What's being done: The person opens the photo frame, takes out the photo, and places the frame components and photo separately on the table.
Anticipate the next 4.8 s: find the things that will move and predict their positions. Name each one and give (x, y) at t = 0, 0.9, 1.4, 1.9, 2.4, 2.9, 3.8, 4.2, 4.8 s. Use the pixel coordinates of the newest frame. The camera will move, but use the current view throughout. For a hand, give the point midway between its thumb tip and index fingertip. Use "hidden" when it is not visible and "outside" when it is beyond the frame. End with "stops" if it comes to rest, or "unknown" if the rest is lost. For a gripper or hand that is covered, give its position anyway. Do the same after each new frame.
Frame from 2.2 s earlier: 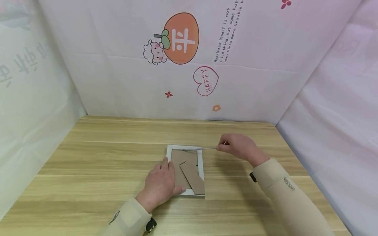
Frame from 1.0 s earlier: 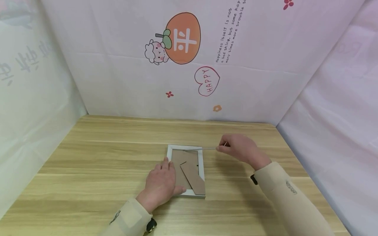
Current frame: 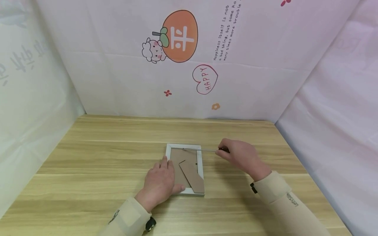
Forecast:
black-handled screwdriver: (213, 151) (212, 146) (212, 144) (212, 143) (212, 143) (212, 143) (212, 146) (213, 149) (214, 151)
right hand: (222, 153) (221, 147) (220, 145) (221, 144) (221, 143) (221, 143) (222, 148) (223, 152) (226, 155)

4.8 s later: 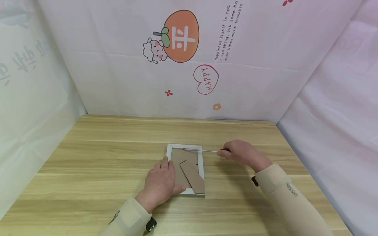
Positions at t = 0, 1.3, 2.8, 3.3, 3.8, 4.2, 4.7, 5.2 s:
left hand: (182, 175) (181, 176) (179, 179) (179, 179) (177, 179) (176, 174) (176, 177) (175, 178)

